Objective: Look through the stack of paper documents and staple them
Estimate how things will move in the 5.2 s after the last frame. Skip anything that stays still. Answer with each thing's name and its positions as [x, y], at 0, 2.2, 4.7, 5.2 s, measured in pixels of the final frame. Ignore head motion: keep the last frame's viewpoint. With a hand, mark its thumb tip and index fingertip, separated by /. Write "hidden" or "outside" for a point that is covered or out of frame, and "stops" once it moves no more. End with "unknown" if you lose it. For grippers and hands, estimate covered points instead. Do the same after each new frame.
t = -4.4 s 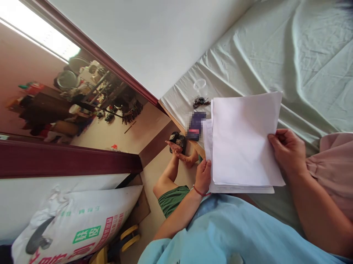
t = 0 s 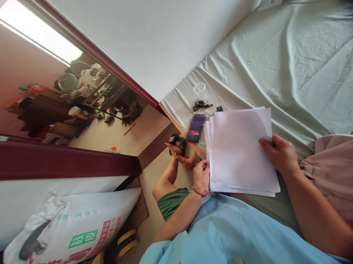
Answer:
stack of white paper documents: [242, 151] [247, 150] [235, 156] [249, 152]
right hand: [261, 141]/[263, 146] [264, 139]/[262, 138] [288, 132]/[282, 133] [266, 138]/[266, 138]

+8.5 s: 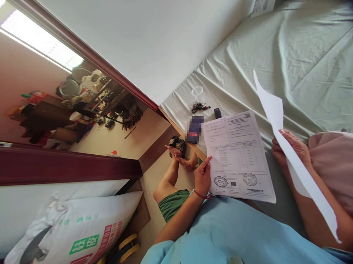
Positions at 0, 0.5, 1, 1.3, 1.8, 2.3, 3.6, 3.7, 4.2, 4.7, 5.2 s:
stack of white paper documents: [238, 156] [243, 158] [237, 160] [238, 156] [236, 158] [235, 159] [234, 158] [231, 158] [232, 166] stops
left hand: [211, 163]/[212, 158] [211, 163]/[212, 158] [210, 162]/[210, 157] [209, 161]/[206, 155] [207, 161]/[210, 158] [209, 161]/[211, 162] [210, 137]/[210, 141] [210, 137]/[209, 143] [211, 146]/[213, 149] [212, 149]/[215, 153] [213, 150]/[217, 153]

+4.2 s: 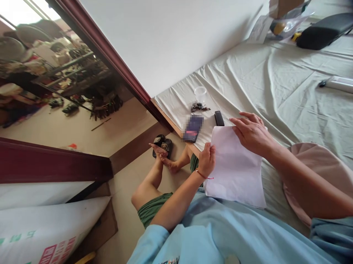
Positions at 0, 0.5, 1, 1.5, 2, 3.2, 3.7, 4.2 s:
stack of white paper documents: [236, 166] [236, 165] [236, 167] [236, 167] [239, 162] [251, 160] [251, 161] [241, 159]
left hand: [216, 146]/[215, 149] [215, 149]/[215, 153] [216, 150]/[217, 153] [214, 140]/[214, 146] [218, 136]/[217, 144] [222, 139]/[224, 142] unknown
right hand: [235, 128]/[229, 122] [227, 128]/[219, 124] [222, 130]/[214, 127] [219, 128]/[222, 134] [221, 125]/[223, 131] [231, 126]/[218, 124] [231, 125]/[221, 124] [254, 141]/[251, 141]

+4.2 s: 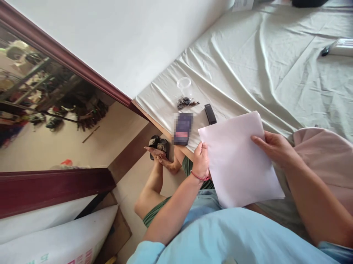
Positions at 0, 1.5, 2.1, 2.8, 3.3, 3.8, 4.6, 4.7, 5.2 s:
stack of white paper documents: [239, 159] [239, 149] [239, 147] [241, 145] [231, 151] [238, 151] stops
left hand: [208, 141]/[209, 145] [211, 156]/[214, 157] [210, 156]/[209, 154] [207, 156]/[196, 145] [208, 160]/[211, 156] [207, 157]/[210, 158] [208, 157]/[207, 158] [208, 157]/[205, 152] [208, 156]/[210, 157]
right hand: [252, 137]/[249, 136] [257, 134]/[256, 130] [261, 131]/[262, 131] [262, 132]/[265, 127] unknown

